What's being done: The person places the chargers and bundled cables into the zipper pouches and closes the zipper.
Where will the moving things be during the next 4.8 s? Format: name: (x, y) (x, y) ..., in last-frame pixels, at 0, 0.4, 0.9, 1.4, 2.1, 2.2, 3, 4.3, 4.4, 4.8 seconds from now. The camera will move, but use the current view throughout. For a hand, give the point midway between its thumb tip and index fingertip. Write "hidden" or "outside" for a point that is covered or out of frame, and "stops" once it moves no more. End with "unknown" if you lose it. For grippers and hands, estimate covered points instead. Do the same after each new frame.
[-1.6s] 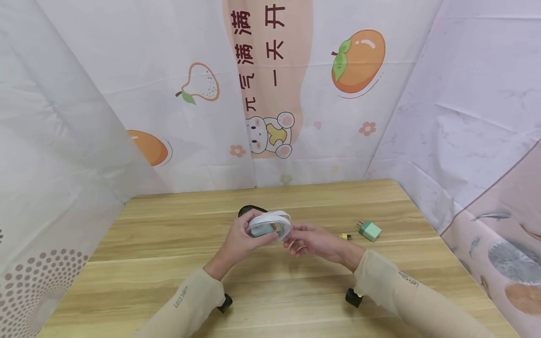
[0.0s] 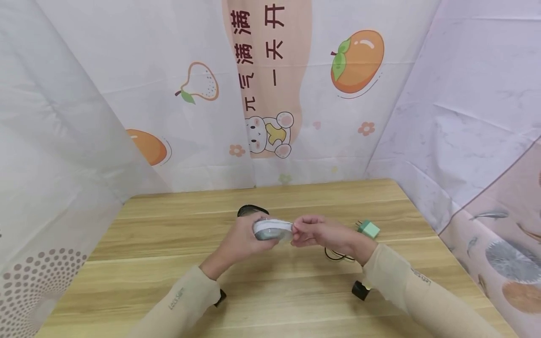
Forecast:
clear pouch with white zipper and blue charger inside: (273, 231) (272, 220) (272, 224) (276, 228) (276, 220) (276, 220) (275, 229) stops
left hand: (274, 235) (273, 221) (277, 222) (280, 231) (279, 224) (279, 224) (277, 234) (278, 239) stops

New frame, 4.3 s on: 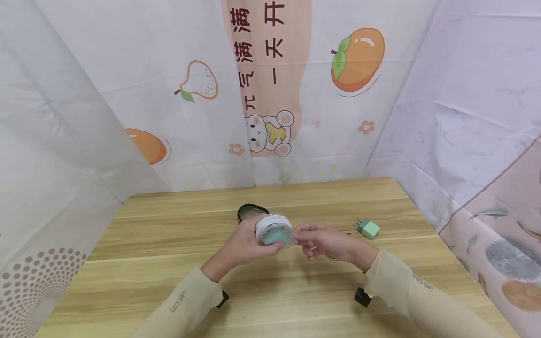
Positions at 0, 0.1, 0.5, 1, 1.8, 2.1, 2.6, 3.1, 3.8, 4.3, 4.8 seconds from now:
clear pouch with white zipper and blue charger inside: (274, 231) (274, 231) (275, 230) (279, 228) (283, 227) (285, 226) (294, 216) (306, 210) (317, 204) (320, 204) (322, 206)
left hand: (279, 238) (280, 239) (281, 239) (284, 231) (280, 224) (281, 221) (287, 215) (299, 214) (311, 207) stops
right hand: (293, 242) (294, 242) (294, 242) (290, 231) (291, 227) (293, 226) (303, 214) (314, 205) (324, 200) (327, 200) (329, 202)

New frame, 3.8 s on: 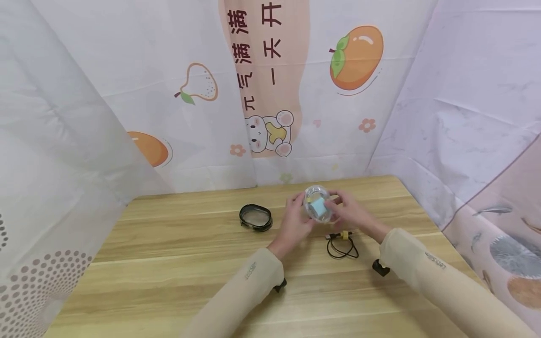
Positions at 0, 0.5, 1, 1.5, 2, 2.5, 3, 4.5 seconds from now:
left hand: (312, 207) (313, 205) (316, 205) (315, 213) (314, 219) (313, 222) (308, 209) (253, 220)
right hand: (325, 199) (329, 199) (330, 201) (329, 208) (328, 209) (328, 210) (328, 206) (266, 219)

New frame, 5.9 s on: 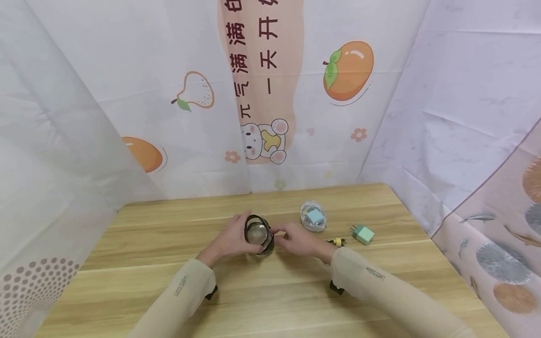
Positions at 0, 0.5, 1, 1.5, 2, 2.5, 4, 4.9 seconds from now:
clear pouch with black zipper: (259, 234) (269, 246) (272, 249) (277, 255) (277, 261) stops
left hand: (254, 230) (266, 242) (269, 245) (270, 250) (269, 256) (260, 260) (262, 257) (262, 255)
right hand: (268, 238) (273, 248) (278, 252) (285, 256) (285, 262) (284, 264) (284, 262) (321, 245)

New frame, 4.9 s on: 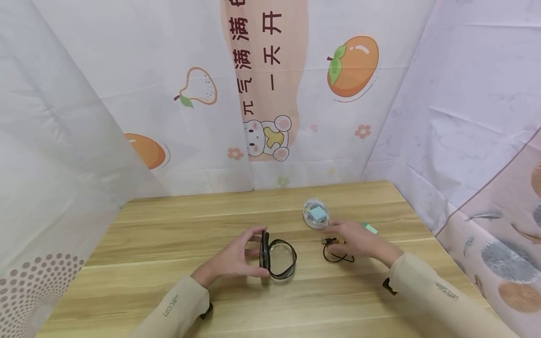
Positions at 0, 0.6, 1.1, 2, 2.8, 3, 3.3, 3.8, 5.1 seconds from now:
black cable with yellow tie: (337, 250) (338, 249) (335, 250) (325, 250) (308, 245) (303, 245) (292, 249) (289, 255) (288, 260)
right hand: (324, 243) (337, 244) (336, 246) (330, 248) (316, 240) (310, 240) (298, 243) (290, 250) (290, 255)

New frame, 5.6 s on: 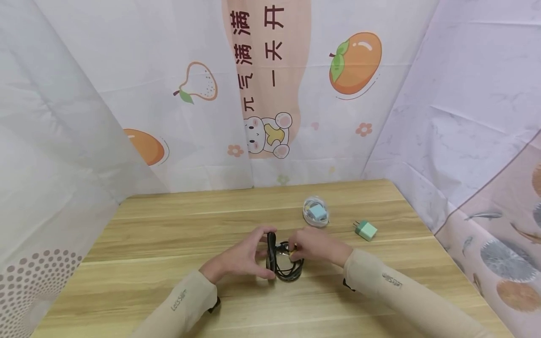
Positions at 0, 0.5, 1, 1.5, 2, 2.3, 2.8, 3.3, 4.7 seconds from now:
green charger: (366, 230) (366, 230) (366, 230) (366, 230) (366, 230) (366, 230) (366, 229) (366, 228) (338, 228)
right hand: (290, 260) (288, 262) (289, 259) (305, 240) (339, 220) (356, 223) (361, 232) (363, 232) (332, 229)

